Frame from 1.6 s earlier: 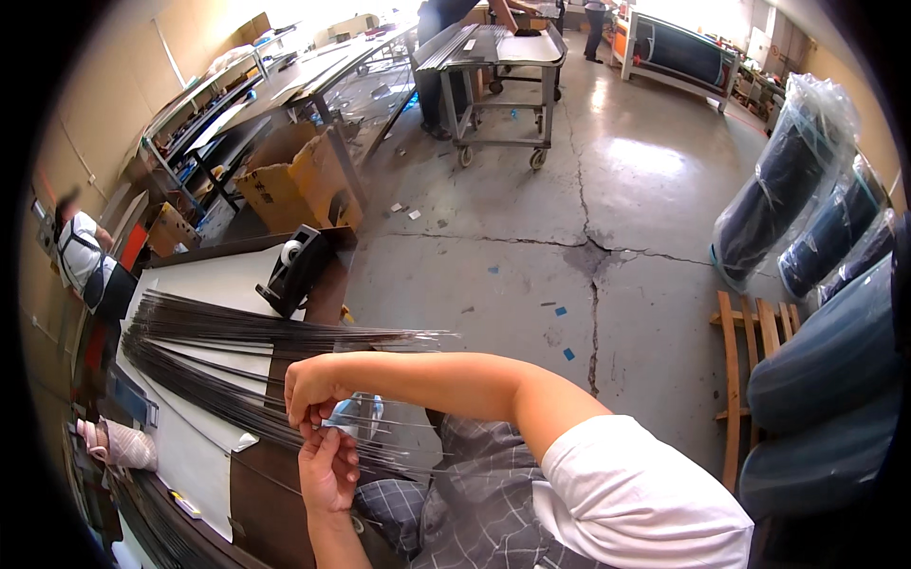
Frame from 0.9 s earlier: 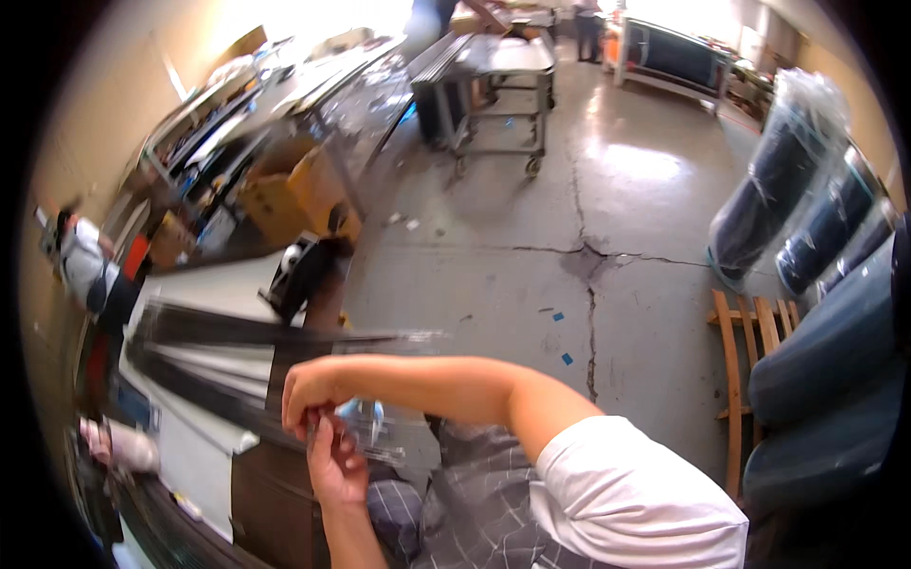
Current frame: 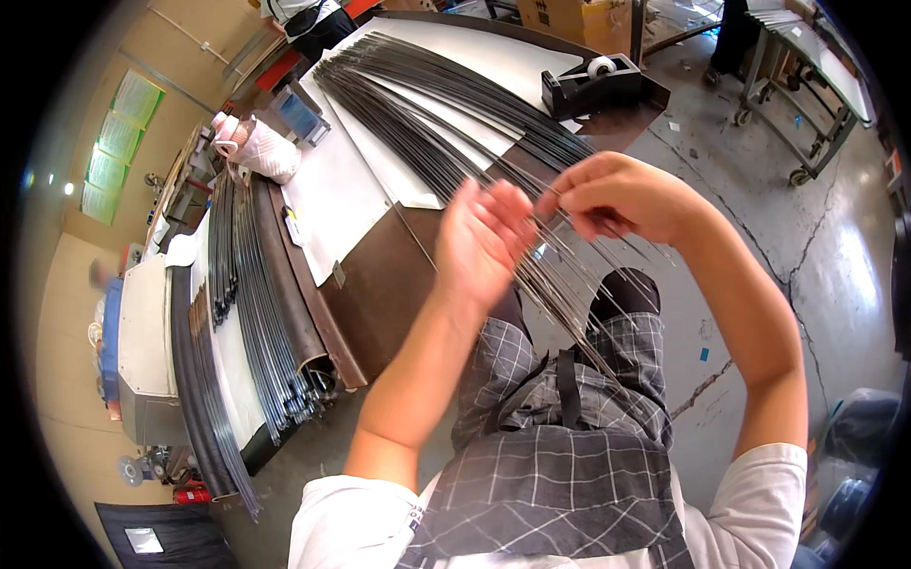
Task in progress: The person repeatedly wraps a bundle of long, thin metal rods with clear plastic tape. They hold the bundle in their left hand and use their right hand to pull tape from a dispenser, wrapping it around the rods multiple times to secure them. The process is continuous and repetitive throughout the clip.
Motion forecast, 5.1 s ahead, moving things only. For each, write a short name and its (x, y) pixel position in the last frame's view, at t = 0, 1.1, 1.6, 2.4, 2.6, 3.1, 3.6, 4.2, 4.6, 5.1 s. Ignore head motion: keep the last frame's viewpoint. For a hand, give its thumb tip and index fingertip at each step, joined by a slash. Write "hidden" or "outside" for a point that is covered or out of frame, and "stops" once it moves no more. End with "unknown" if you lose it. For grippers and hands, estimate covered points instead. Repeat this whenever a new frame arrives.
thin dark metal rod: hidden hidden hidden hidden hidden (537, 187) (543, 200) (557, 195) stops
small piece of clear tape: hidden hidden hidden (536, 88) (531, 102) (513, 162) (602, 273) (618, 271) stops
left hand: (468, 176)/(504, 190) (520, 60)/(522, 60) (554, 77)/(551, 78) (538, 85)/(530, 92) (513, 102)/(501, 103) (500, 157)/(507, 158) (597, 269)/(596, 273) (615, 270)/(613, 274) (616, 270)/(612, 274) (624, 261)/(616, 269)
right hand: (565, 202)/(548, 211) (657, 171)/(665, 168) (581, 62)/(587, 54) (581, 64)/(588, 57) (583, 61)/(590, 53) (574, 200)/(583, 206) (586, 233)/(596, 237) (582, 230)/(591, 234) (581, 230)/(590, 236) (575, 227)/(584, 231)

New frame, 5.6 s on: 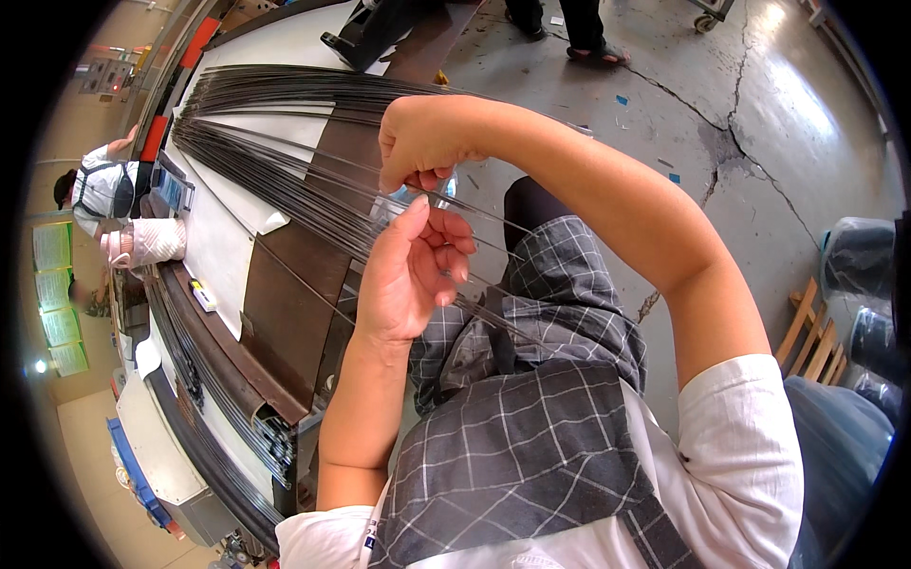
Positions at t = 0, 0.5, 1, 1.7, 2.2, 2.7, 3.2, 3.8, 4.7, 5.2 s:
thin dark metal rod: (356, 165) (356, 162) (351, 167) (359, 126) hidden hidden hidden hidden hidden hidden
small piece of clear tape: (430, 196) (450, 213) (449, 211) (468, 137) hidden hidden hidden hidden hidden hidden
small piece of clear tape: hidden hidden hidden hidden hidden hidden (330, 48) (306, 55) (493, 243) (504, 229)
left hand: (413, 203)/(456, 227) (441, 217)/(455, 227) (444, 217)/(460, 219) (458, 137)/(474, 151) (319, 82)/(334, 82) (347, 28)/(347, 35) (328, 44)/(326, 50) (304, 58)/(304, 61) (483, 243)/(488, 244) (497, 233)/(500, 239)
right hand: (389, 190)/(410, 184) (389, 183)/(407, 185) (375, 187)/(380, 194) (396, 134)/(400, 140) (464, 127)/(463, 115) outside outside (372, 4)/(382, 2) (438, 190)/(467, 182) (435, 194)/(451, 195)

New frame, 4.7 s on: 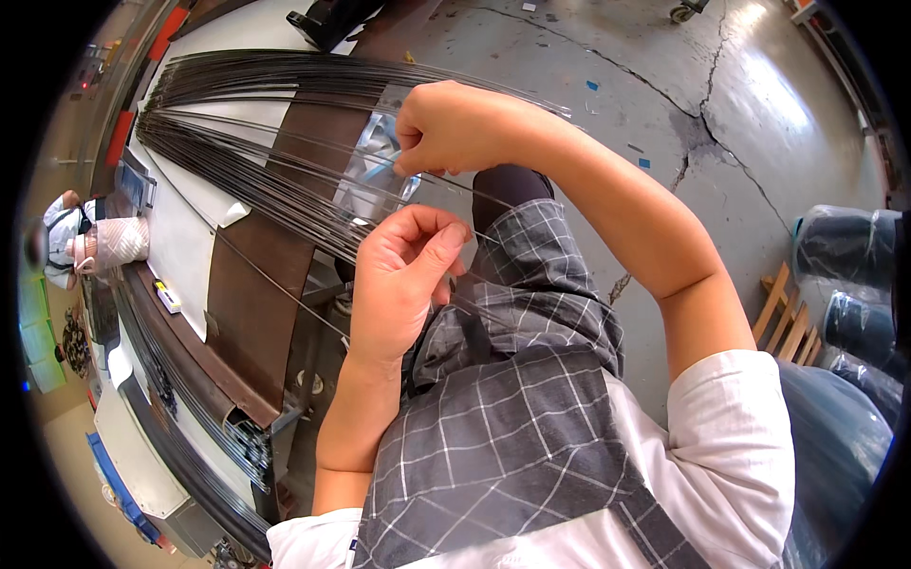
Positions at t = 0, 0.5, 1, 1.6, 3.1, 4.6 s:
small piece of clear tape: (467, 228) (478, 213) (476, 211) (438, 212) (490, 150) hidden
left hand: (457, 228)/(461, 229) (471, 216)/(475, 223) (469, 212)/(470, 214) (435, 223)/(457, 238) (478, 148)/(477, 176) (298, 30)/(296, 35)
right hand: (407, 172)/(437, 164) (405, 177)/(421, 178) (398, 178)/(413, 180) (389, 191)/(409, 186) (393, 154)/(395, 154) outside

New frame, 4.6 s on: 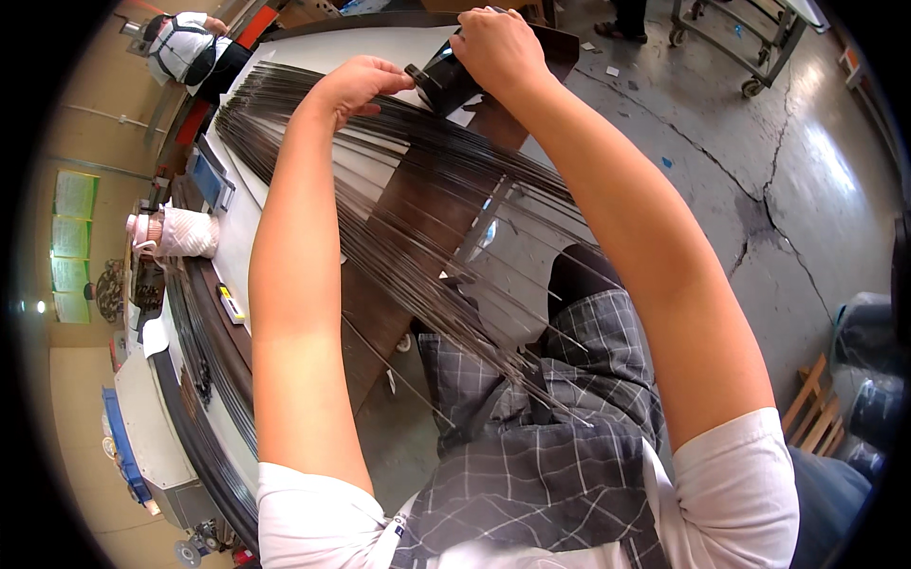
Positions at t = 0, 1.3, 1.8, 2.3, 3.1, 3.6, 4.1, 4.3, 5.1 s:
thin dark metal rod: hidden (428, 229) (432, 229) (431, 233) (429, 238) (436, 244) (434, 226) (436, 205) hidden
small piece of clear tape: (413, 81) (516, 282) (518, 281) (505, 288) (514, 298) (521, 293) (537, 267) (566, 245) hidden
left hand: (411, 78)/(407, 83) (512, 283)/(517, 284) (512, 282)/(515, 285) (491, 276)/(513, 282) (509, 300)/(514, 305) (518, 297)/(525, 297) (533, 269)/(532, 281) (560, 246)/(559, 257) (431, 63)/(432, 66)
right hand: (461, 35)/(469, 35) (474, 256)/(488, 250) (471, 257)/(486, 251) (464, 261)/(481, 257) (460, 261)/(473, 264) (466, 272)/(471, 271) (479, 246)/(467, 241) (489, 236)/(488, 232) (465, 42)/(477, 29)

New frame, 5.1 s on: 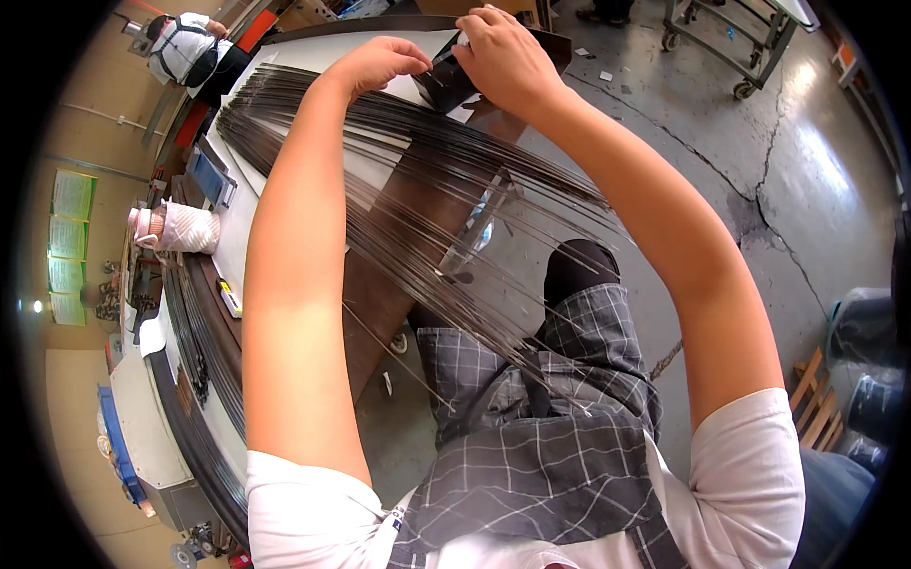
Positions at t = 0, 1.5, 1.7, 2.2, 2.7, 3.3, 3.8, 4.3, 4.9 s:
small piece of clear tape: hidden (436, 264) (469, 271) (478, 268) (480, 266) (477, 266) (454, 259) (457, 250) (472, 272)
left hand: (426, 67)/(426, 70) (433, 267)/(434, 266) (466, 272)/(468, 275) (475, 266)/(479, 270) (478, 263)/(480, 270) (476, 262)/(480, 249) (439, 257)/(478, 275) (444, 248)/(483, 277) (468, 273)/(482, 275)
right hand: (458, 46)/(469, 33) (461, 235)/(473, 233) (463, 237)/(475, 235) (451, 243)/(462, 244) (450, 244)/(460, 243) (441, 248)/(450, 247) (444, 252)/(455, 249) (449, 253)/(463, 249) (438, 248)/(450, 249)

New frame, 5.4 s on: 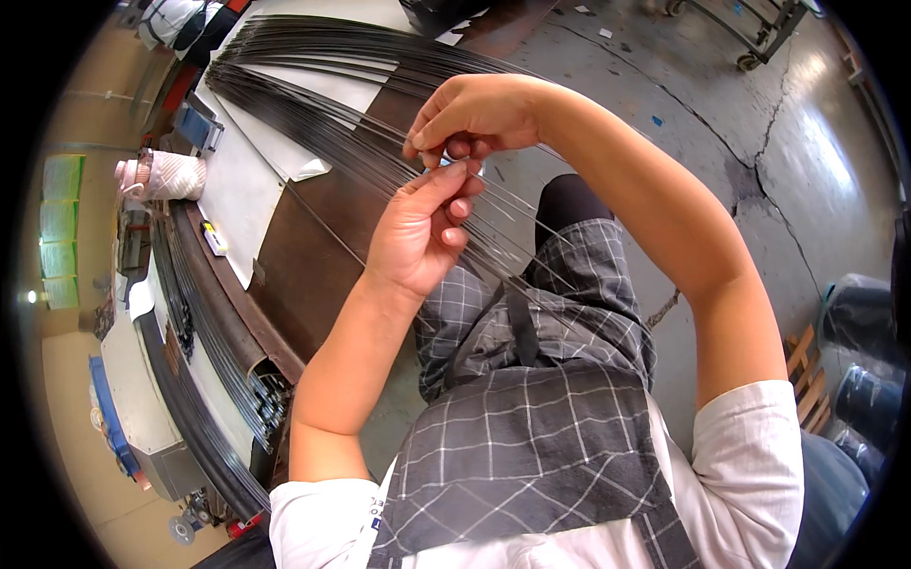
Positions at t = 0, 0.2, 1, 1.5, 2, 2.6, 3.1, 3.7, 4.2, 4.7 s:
thin dark metal rod: (393, 138) (385, 132) (402, 97) (425, 88) hidden hidden hidden hidden hidden hidden
small piece of clear tape: (464, 165) (474, 159) (503, 127) (559, 102) hidden hidden hidden hidden hidden hidden
small piece of clear tape: hidden hidden hidden hidden hidden hidden (402, 9) (382, 20) (400, 173) (419, 191)
left hand: (455, 163)/(467, 167) (464, 158)/(473, 162) (493, 124)/(498, 133) (548, 103)/(556, 130) (387, 40)/(393, 41) outside/(415, 1) (401, 6)/(397, 10) (382, 25)/(378, 25) (394, 171)/(402, 172) (408, 186)/(413, 188)
right hand: (422, 150)/(422, 158) (417, 149)/(422, 153) (442, 111)/(441, 118) (491, 104)/(495, 109) (496, 69)/(514, 55) outside outside outside (442, 147)/(452, 137) (448, 144)/(454, 143)

